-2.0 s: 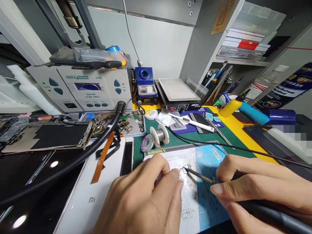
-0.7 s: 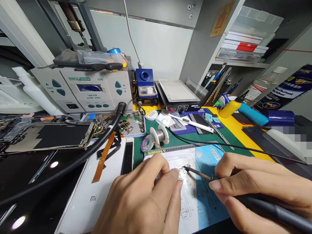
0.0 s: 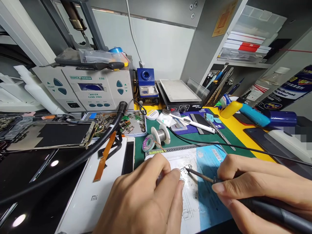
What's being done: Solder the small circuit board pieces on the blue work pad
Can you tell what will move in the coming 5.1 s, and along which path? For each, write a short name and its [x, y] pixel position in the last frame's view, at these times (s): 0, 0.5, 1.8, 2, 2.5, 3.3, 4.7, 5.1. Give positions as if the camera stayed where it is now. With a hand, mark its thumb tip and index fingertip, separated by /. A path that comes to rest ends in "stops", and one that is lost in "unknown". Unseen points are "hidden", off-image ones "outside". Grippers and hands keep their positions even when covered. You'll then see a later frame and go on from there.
black-handled soldering iron: [253, 205] [253, 204] [255, 202] [254, 201] [255, 200] [279, 147] [250, 126] [253, 128]
left hand: [173, 182]/[176, 189] [172, 183]/[176, 192] [172, 180]/[176, 191] [171, 181]/[176, 192] [173, 182]/[176, 192] [175, 179]/[184, 179] [160, 104]/[150, 100] [155, 114]/[147, 110]
right hand: [222, 190]/[228, 203] [221, 191]/[225, 202] [221, 186]/[224, 198] [223, 186]/[225, 198] [221, 182]/[228, 200] [228, 142]/[235, 154] [211, 126]/[201, 121] [214, 126]/[202, 121]

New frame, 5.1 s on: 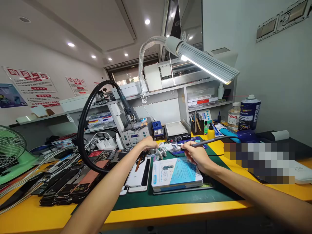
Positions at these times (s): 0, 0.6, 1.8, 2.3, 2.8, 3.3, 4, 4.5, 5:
black-handled soldering iron: [204, 143] [201, 143] [201, 146] [198, 152] [198, 151] [200, 150] stops
round pink-labelled desoldering wick reel: [156, 158] [156, 158] [156, 158] [156, 158] [156, 158] [156, 158] [150, 148] [151, 151] [151, 151]
left hand: [159, 143]/[156, 142] [156, 136]/[154, 135] [159, 137]/[157, 140] [183, 141]/[178, 145] [167, 143]/[166, 141] [156, 153]/[154, 152] [150, 152]/[149, 150] [151, 164]/[151, 162] [143, 162]/[142, 159]
right hand: [181, 144]/[180, 143] [181, 144]/[180, 143] [181, 140]/[180, 142] [176, 148]/[176, 151] [178, 145]/[178, 149] [179, 144]/[179, 145] stops

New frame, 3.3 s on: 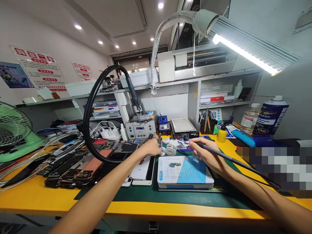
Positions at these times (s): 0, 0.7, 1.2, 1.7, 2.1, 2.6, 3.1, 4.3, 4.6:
black-handled soldering iron: [214, 151] [216, 151] [215, 150] [215, 150] [213, 148] [210, 147] [209, 161] [203, 158] [204, 153]
round pink-labelled desoldering wick reel: [161, 153] [155, 142] [157, 146] stops
left hand: [161, 149]/[159, 147] [156, 146]/[154, 144] [157, 159]/[156, 157] [148, 156]/[147, 153] [149, 143]/[147, 151] [174, 152]/[174, 152] [180, 155]/[174, 153] [174, 156]/[175, 161] [169, 160]/[170, 162]
right hand: [190, 141]/[188, 143] [191, 141]/[189, 142] [190, 141]/[189, 142] [190, 141]/[189, 142] [190, 140]/[189, 140] [188, 143]/[187, 140] [182, 156]/[181, 147] [183, 153]/[182, 149] [185, 149]/[186, 145]

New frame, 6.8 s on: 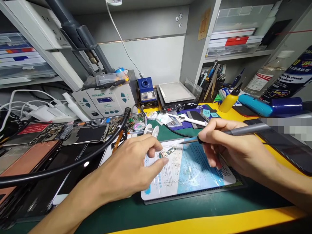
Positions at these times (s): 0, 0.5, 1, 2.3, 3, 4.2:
black-handled soldering iron: [227, 133] [226, 143] [221, 146] [219, 156] [220, 155] [223, 155]
left hand: [164, 157]/[160, 154] [159, 154]/[162, 156] [158, 154]/[161, 156] stops
right hand: [199, 133]/[210, 142] [193, 149]/[200, 150] [191, 146]/[195, 152] [193, 153]/[195, 156] [195, 152]/[197, 157] [196, 153]/[198, 155]

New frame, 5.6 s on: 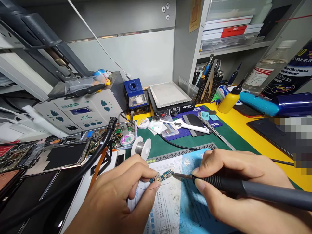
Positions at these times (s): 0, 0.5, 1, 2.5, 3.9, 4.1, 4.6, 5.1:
black-handled soldering iron: hidden hidden [239, 187] [227, 197] [230, 201] [229, 200] [232, 201] [232, 202]
small green circuit board: [161, 177] [161, 177] [162, 177] [165, 181] stops
left hand: [148, 184]/[153, 183] [150, 183]/[154, 184] [150, 182]/[156, 182] [156, 188]/[159, 190] [154, 191]/[158, 199] [154, 189]/[158, 198] [154, 190]/[156, 202] [153, 186]/[157, 197]

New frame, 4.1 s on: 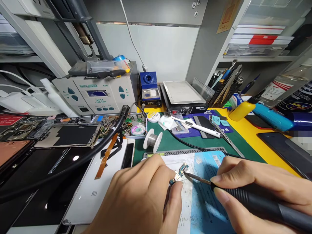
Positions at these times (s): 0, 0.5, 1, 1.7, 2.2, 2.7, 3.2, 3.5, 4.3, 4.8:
black-handled soldering iron: [251, 200] [253, 201] [254, 202] [256, 200] [256, 199] [255, 197] [256, 198] [256, 198] [254, 196] [256, 190]
right hand: [220, 183]/[221, 195] [221, 186]/[223, 198] [219, 186]/[223, 200] [219, 186]/[227, 202] [217, 184]/[223, 198] [218, 182]/[222, 194] [220, 182]/[224, 194] [219, 183]/[223, 195] [219, 182]/[221, 195] [218, 174]/[221, 183]

